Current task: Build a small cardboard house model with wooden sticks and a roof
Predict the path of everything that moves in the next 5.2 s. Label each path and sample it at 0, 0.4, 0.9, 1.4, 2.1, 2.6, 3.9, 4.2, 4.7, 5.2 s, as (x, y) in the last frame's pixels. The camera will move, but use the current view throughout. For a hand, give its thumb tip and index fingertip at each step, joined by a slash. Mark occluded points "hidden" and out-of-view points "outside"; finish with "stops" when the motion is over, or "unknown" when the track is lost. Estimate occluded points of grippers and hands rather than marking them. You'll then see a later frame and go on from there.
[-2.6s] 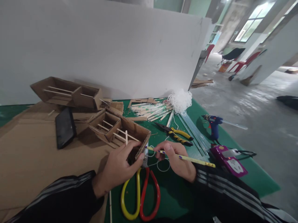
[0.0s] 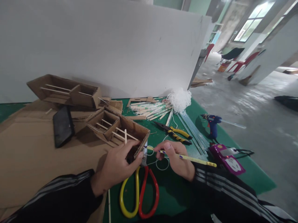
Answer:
cardboard house model: (119, 131) (119, 131) (119, 131) (119, 131) (114, 141) (112, 144) (113, 140) stops
yellow patterned pencil: (182, 157) (179, 156) (181, 157) (182, 156) (178, 139) (172, 140) (178, 140) (177, 140) (175, 142) (184, 143)
wooden stick: (126, 139) (126, 139) (126, 139) (126, 139) (135, 145) (134, 140) (136, 137) (136, 137) (136, 138) (132, 143)
left hand: (140, 152)/(140, 145) (140, 152)/(140, 145) (141, 152)/(140, 145) (140, 153)/(140, 145) (141, 160)/(146, 137) (142, 147)/(146, 131) (141, 147)/(144, 131) (141, 144)/(142, 143) (141, 143)/(140, 147) (136, 143)/(134, 146)
right hand: (165, 142)/(153, 153) (161, 143)/(151, 152) (164, 142)/(153, 153) (165, 142)/(154, 152) (168, 128)/(160, 142) (166, 129)/(160, 141) (170, 127)/(163, 139) (170, 127)/(162, 139) (166, 129)/(160, 141) (168, 129)/(162, 136)

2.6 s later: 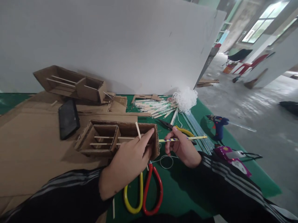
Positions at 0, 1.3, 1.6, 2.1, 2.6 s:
yellow patterned pencil: (183, 139) (188, 139) (188, 139) (186, 141) (195, 143)
left hand: (148, 145)/(153, 129) (147, 144)/(150, 128) (147, 141)/(147, 141) (147, 140)/(146, 144) (142, 139)/(140, 143)

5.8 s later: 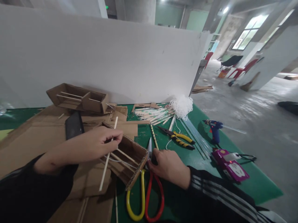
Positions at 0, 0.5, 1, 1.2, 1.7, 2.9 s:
wooden stick: (109, 154) (103, 156) (101, 158) (100, 157) (100, 157) hidden
scissors with red and yellow handles: (147, 180) (149, 179) (176, 163) (171, 135) (145, 137) (144, 134)
white string: (114, 161) (117, 164) (148, 174) (152, 174) (151, 174) hidden
left hand: (119, 142)/(111, 148) (117, 145)/(106, 152) stops
right hand: (149, 160)/(156, 161) (155, 169)/(157, 170) (174, 158)/(181, 157) (169, 131)/(175, 131) (144, 132)/(146, 131) (134, 157)/(141, 146)

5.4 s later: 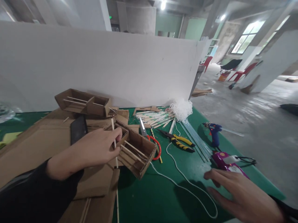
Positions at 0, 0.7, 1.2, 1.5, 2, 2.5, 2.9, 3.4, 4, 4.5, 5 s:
cardboard house model: (130, 149) (128, 151) (130, 149) (130, 150) (136, 159) (136, 158) (136, 159) (137, 159) (135, 141) (136, 130) (156, 163)
wooden stick: (115, 142) (122, 134) (168, 128) (160, 139) (157, 138) (154, 137) (154, 137) (154, 137) hidden hidden hidden
white string: (186, 190) (181, 188) (181, 188) (181, 188) (181, 188) (182, 192) (178, 193) (179, 192) (175, 184) (177, 180) (176, 171)
left hand: (118, 146)/(116, 143) (124, 138)/(130, 131) (126, 140)/(127, 118) (122, 141)/(123, 121) (127, 147)/(130, 130) (129, 148)/(132, 129) (129, 148)/(132, 130) (129, 148)/(131, 130) (127, 134)/(123, 120) (128, 133)/(122, 119) (145, 159)/(144, 158)

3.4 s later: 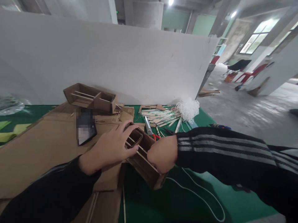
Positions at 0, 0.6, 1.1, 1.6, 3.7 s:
cardboard house model: (144, 156) (143, 138) (147, 128) (165, 161) (171, 164)
white string: (193, 193) (195, 185) (203, 182) (197, 172) (170, 146)
left hand: (137, 145)/(140, 127) (135, 131)/(132, 117) (137, 130)/(131, 115) (153, 157)/(151, 156) (165, 126)/(163, 125)
right hand: (157, 165)/(163, 162) (165, 134)/(166, 139) (160, 116)/(159, 122) (159, 127)/(158, 128) (177, 181)/(170, 181)

